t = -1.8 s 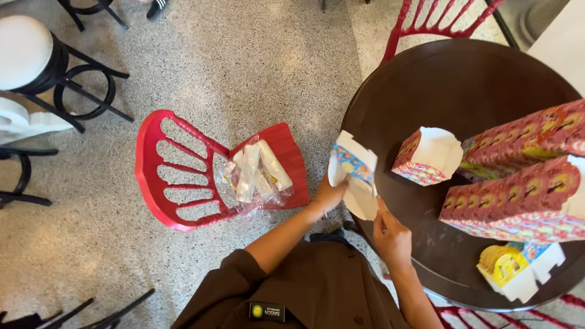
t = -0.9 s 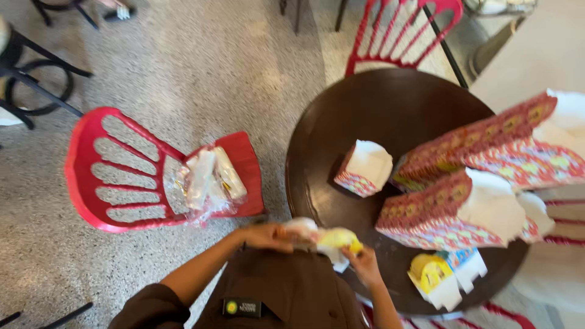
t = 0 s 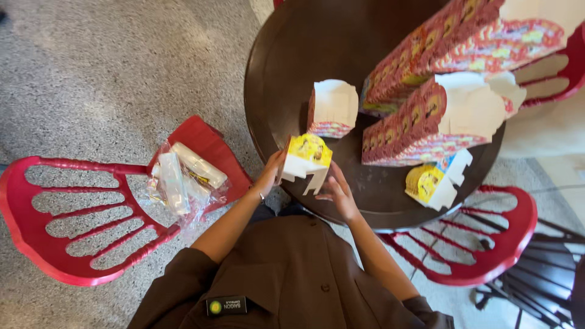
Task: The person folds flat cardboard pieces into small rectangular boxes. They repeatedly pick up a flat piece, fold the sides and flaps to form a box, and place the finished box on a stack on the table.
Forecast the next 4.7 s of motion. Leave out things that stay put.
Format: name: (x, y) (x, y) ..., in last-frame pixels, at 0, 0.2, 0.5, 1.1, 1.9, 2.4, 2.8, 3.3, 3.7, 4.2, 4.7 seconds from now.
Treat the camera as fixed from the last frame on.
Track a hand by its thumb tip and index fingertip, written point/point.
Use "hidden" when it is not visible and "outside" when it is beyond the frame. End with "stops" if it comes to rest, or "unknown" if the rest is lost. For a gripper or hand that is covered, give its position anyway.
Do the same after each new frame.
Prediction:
colorful printed cardboard box: (306, 162) (309, 160) (305, 166) (309, 170) (319, 188) (316, 182) (314, 185) (314, 187) (318, 177) (324, 172) (331, 177)
left hand: (281, 152)/(282, 149) (284, 153)/(290, 154) (293, 163)/(286, 150) (299, 181)/(301, 145) (301, 180)/(300, 166) (296, 175)/(310, 160) (299, 183)/(306, 173) (314, 168)/(316, 163) (306, 152)/(300, 141) (313, 185)/(308, 161) (321, 182)/(323, 160)
right hand: (331, 178)/(331, 162) (320, 181)/(330, 160) (319, 182)/(342, 156) (318, 182)/(326, 157) (333, 184)/(336, 174) (339, 188)/(334, 176) (324, 182)/(327, 179) (325, 175)/(329, 170) (337, 191)/(356, 183) (331, 189)/(341, 189) (339, 182)/(346, 185)

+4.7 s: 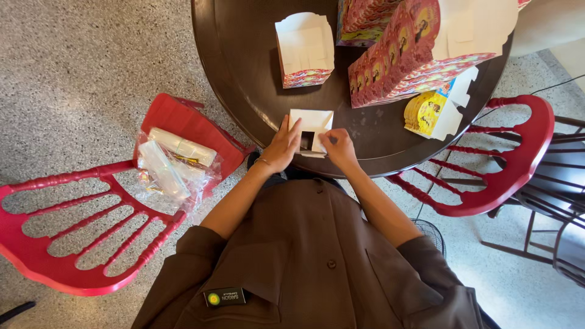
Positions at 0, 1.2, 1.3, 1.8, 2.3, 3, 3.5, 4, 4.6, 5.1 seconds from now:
colorful printed cardboard box: (309, 133) (302, 129) (305, 130) (304, 131) (302, 127) (306, 140) (303, 147) (308, 140) (306, 149) (302, 158)
left hand: (299, 141)/(296, 116) (294, 131)/(278, 111) (296, 127)/(275, 109) (298, 123)/(294, 103) (293, 117)/(292, 108) (296, 121)/(295, 121) (291, 124)/(292, 120) (295, 121)/(301, 107) (295, 130)/(296, 115) (283, 138)/(281, 123)
right hand: (319, 136)/(327, 138) (312, 162)/(315, 139) (315, 159)/(318, 141) (320, 131)/(324, 135) (314, 130)/(325, 134) (317, 133)/(317, 128) (324, 133)/(329, 117) (318, 127)/(327, 97) (324, 140)/(327, 117) (313, 154)/(324, 124)

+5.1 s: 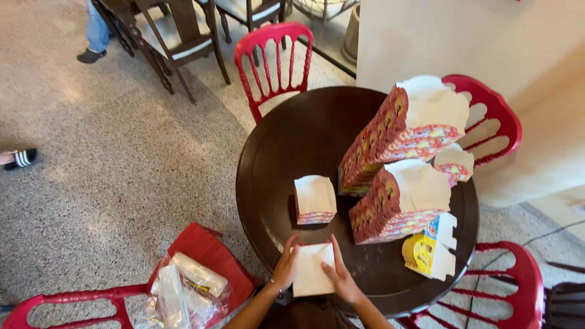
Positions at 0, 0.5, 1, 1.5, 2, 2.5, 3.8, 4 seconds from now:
colorful printed cardboard box: (314, 269) (310, 257) (316, 238) (321, 223) (328, 177) (317, 180) (325, 183) (322, 182)
left hand: (297, 248)/(296, 236) (297, 244)/(293, 229) (309, 248)/(301, 218) (334, 262)/(359, 266) (313, 201)/(295, 168) (312, 162)/(329, 149) (304, 184)/(301, 175) (301, 183)/(299, 177)
right hand: (324, 264)/(334, 238) (324, 274)/(332, 246) (332, 257)/(349, 224) (341, 228)/(341, 216) (352, 185)/(356, 167) (351, 211)/(351, 191) (331, 204)/(332, 201) (330, 208)/(330, 196)

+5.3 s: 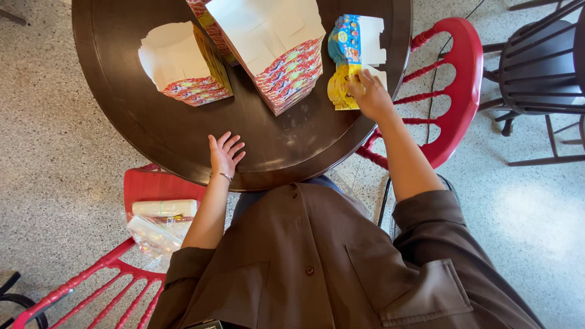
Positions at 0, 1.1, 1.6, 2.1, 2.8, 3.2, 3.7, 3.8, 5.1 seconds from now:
colorful printed cardboard box: (357, 62) (251, 170) (190, 197) (170, 167) (199, 182) (192, 152) (184, 145) (184, 146) (182, 164)
left hand: (209, 136)/(230, 132) (243, 171)/(255, 161) (197, 175)/(193, 167) (190, 151)/(173, 128) (201, 210)/(204, 185) (188, 156)/(188, 151) (197, 140)/(177, 123) (196, 139)/(175, 121) (186, 165)/(196, 149)
right hand: (348, 85)/(359, 70) (309, 172)/(293, 171) (235, 183)/(241, 158) (200, 158)/(182, 128) (262, 160)/(242, 157) (242, 153)/(248, 146) (231, 158)/(234, 143) (229, 154)/(236, 140) (216, 161)/(217, 146)

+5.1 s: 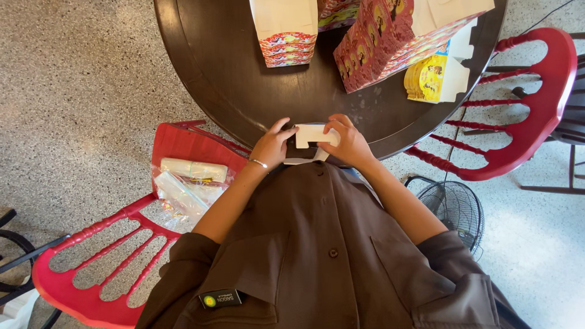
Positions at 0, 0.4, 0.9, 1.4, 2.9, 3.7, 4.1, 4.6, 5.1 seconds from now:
colorful printed cardboard box: (309, 143) (304, 139) (307, 139) (307, 134) (308, 126) (323, 140) stops
left hand: (281, 142)/(295, 129) (280, 136)/(288, 123) (298, 128)/(290, 124) (281, 112)/(278, 101) (294, 123)/(273, 109) (312, 122)/(303, 104) (309, 120)/(307, 111) (306, 120)/(306, 113) (307, 121)/(303, 118)
right hand: (321, 144)/(326, 130) (322, 147)/(318, 129) (321, 130)/(327, 130) (327, 117)/(333, 110) (333, 141)/(334, 134) (330, 141)/(342, 135) (328, 141)/(340, 133) (331, 137)/(334, 136) (331, 137)/(339, 121)

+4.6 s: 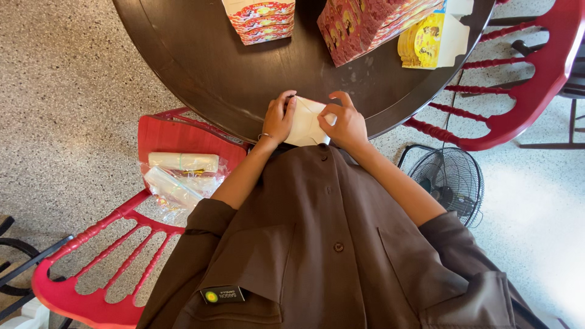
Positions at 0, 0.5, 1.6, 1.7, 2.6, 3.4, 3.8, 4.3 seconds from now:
colorful printed cardboard box: (307, 122) (309, 123) (312, 134) (310, 135) (260, 94) outside outside outside
left hand: (294, 100)/(294, 93) (296, 102)/(292, 98) (290, 112)/(288, 104) (293, 118)/(283, 105) (261, 97)/(226, 63) (251, 3)/outside (257, 10)/outside (258, 30)/outside
right hand: (322, 118)/(326, 117) (322, 118)/(330, 100) (321, 118)/(323, 96) (321, 119)/(322, 97) (307, 79)/(300, 58) outside outside (281, 26)/(268, 7)

